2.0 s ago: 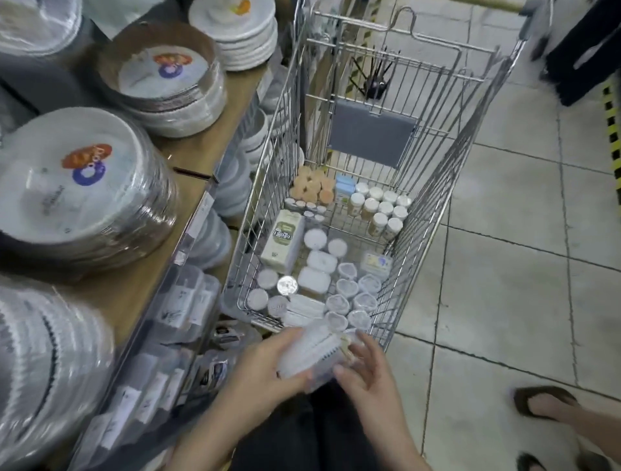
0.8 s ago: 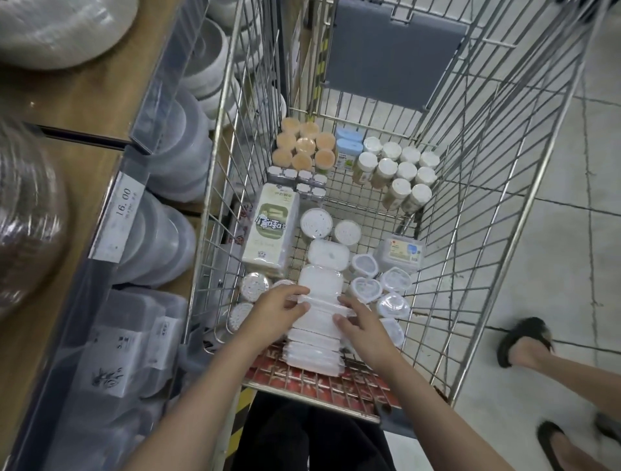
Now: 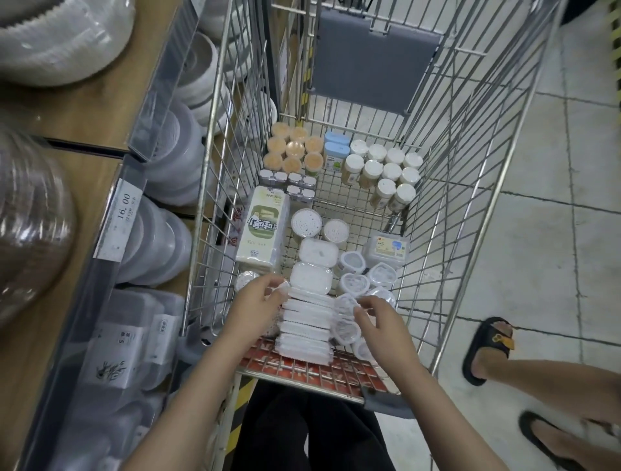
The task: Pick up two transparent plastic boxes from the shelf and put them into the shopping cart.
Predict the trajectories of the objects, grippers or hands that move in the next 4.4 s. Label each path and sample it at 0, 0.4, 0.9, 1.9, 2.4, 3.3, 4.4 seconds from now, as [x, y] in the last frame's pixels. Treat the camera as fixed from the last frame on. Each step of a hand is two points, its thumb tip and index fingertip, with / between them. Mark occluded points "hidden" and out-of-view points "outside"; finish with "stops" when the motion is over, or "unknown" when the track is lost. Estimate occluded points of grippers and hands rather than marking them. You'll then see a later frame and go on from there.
clear toothpick box with white caps: [301, 192] [301, 192] [301, 192] [301, 192] [301, 192] [321, 192] [338, 189]
clear toothpick box with white caps: [303, 180] [303, 180] [303, 180] [303, 180] [303, 180] [325, 180] [438, 170]
left hand: [280, 290]/[284, 279] [279, 335]/[286, 320] [240, 294]/[246, 286] [281, 208]/[285, 202] [279, 205]/[283, 199] [306, 189]/[305, 176] [319, 189]/[297, 176]
right hand: [358, 307]/[358, 297] [378, 368]/[374, 353] [395, 306]/[388, 298] [297, 195]/[312, 169] [292, 201]/[303, 174] [319, 203]/[323, 178] [501, 107]/[415, 142]

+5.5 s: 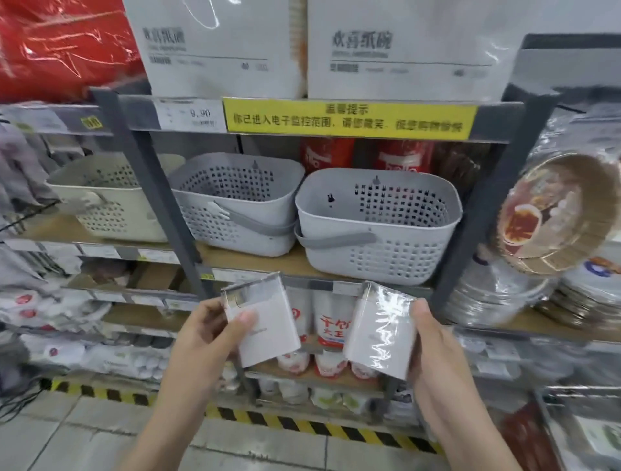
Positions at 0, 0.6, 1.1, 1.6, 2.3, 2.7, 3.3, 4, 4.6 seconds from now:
clear toothpick box with white caps: [262, 319] [319, 180] [351, 192] [348, 220] [392, 229] [393, 232] [393, 225] stops
clear toothpick box with white caps: [382, 329] [413, 182] [398, 190] [394, 226] [411, 232] [408, 227] stops
left hand: [249, 309]/[247, 307] [311, 181]/[301, 173] [356, 195]/[346, 184] [338, 226]/[348, 212] [386, 223]/[391, 221] [380, 236]/[390, 232] [381, 230]/[387, 233] [380, 201]/[371, 205] [551, 321]/[557, 320]
right hand: [415, 305]/[384, 313] [432, 177]/[424, 169] [395, 181]/[401, 182] [400, 220]/[412, 225] [415, 235]/[418, 235] [418, 236]/[413, 231] [418, 226]/[412, 226] [411, 200]/[412, 208] outside

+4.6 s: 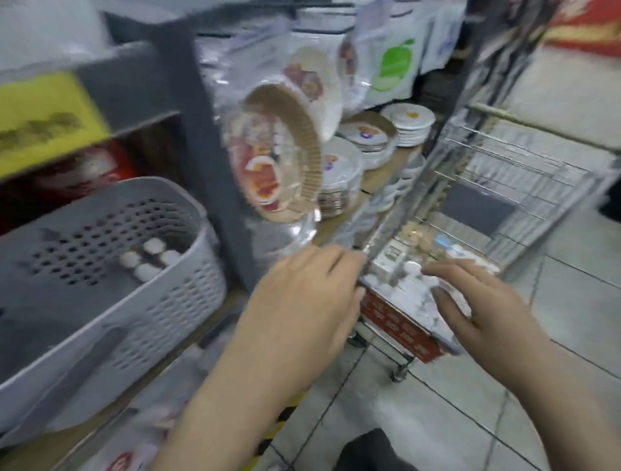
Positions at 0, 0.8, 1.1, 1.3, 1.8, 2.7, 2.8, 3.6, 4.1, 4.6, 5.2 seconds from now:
clear toothpick box with white caps: hidden hidden hidden hidden [404, 229] [404, 239] [404, 241] [417, 231] [425, 225] [444, 198] [463, 239]
clear toothpick box with white caps: hidden [401, 241] [401, 241] [401, 241] [401, 241] [400, 242] [405, 244] [438, 244] [446, 238] [479, 208] [477, 231]
left hand: [358, 292]/[356, 275] [419, 255]/[416, 255] [422, 225]/[419, 227] [423, 221]/[421, 224] [406, 234]/[407, 236] [398, 237]/[402, 238] [398, 238]/[401, 239] [410, 246]/[405, 245] [425, 220]/[424, 223] [440, 202]/[435, 192] [465, 242]/[447, 231]
right hand: [429, 287]/[416, 278] [483, 277]/[473, 271] [466, 250]/[462, 249] [453, 242]/[450, 240] [411, 243]/[410, 234] [401, 244]/[399, 239] [404, 245]/[403, 242] [442, 246]/[442, 245] [456, 230]/[452, 234] [493, 197]/[483, 196] [481, 219]/[471, 210]

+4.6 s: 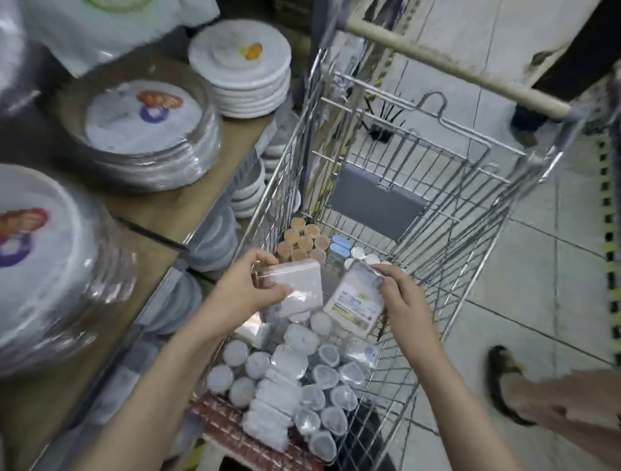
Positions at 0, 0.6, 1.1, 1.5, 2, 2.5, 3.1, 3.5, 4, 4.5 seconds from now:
clear toothpick box with white caps: [357, 298] outside hidden hidden hidden hidden hidden hidden hidden hidden
right hand: [379, 276]/[364, 266] outside unknown

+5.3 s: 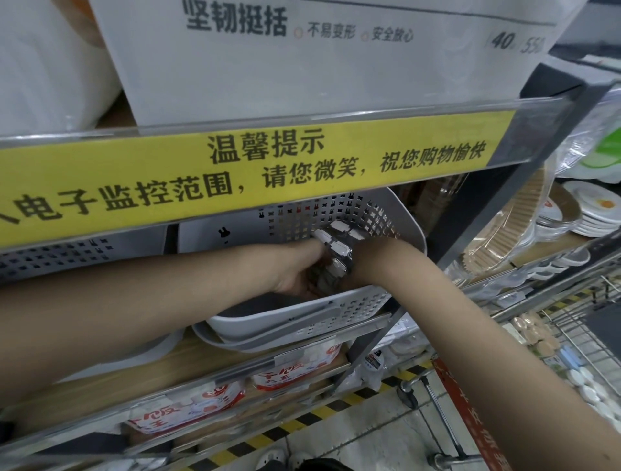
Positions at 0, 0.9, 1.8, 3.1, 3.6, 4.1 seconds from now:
clear toothpick box with white caps: [329, 275] [334, 271] [311, 281] [305, 273] [291, 269] [291, 263]
left hand: [326, 265]/[332, 274] [341, 238]/[327, 259] [318, 286]/[317, 287] [303, 251]/[311, 263] [299, 252]/[286, 253] [303, 249]/[280, 245]
right hand: [338, 277]/[354, 269] [346, 278]/[351, 258] [361, 269]/[361, 256] [294, 263]/[310, 249] [364, 240]/[362, 243] [358, 240]/[367, 247]

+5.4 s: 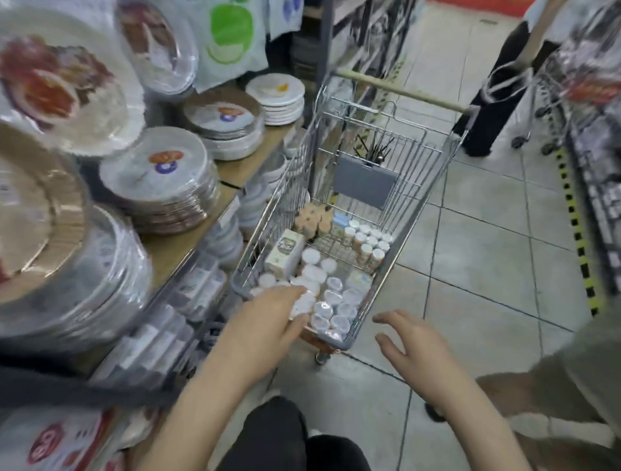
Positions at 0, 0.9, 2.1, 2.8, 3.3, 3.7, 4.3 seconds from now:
blue-lidded bamboo toothpick box: [339, 222] [339, 222] [341, 227] [338, 225] [320, 198] [310, 174] [267, 229]
blue-lidded bamboo toothpick box: [341, 217] [341, 217] [342, 214] [339, 218] [349, 191] [352, 177] [344, 213]
left hand: [306, 300]/[308, 275] [334, 215]/[332, 214] [333, 233]/[336, 222] [331, 230]/[332, 218] [325, 200]/[318, 192] [309, 170]/[308, 161] [263, 210]/[261, 207]
right hand: [371, 328]/[364, 312] [371, 223]/[368, 222] [351, 216]/[347, 214] [347, 218]/[346, 216] [351, 195]/[351, 187] [356, 172]/[359, 162] [347, 191]/[340, 187]

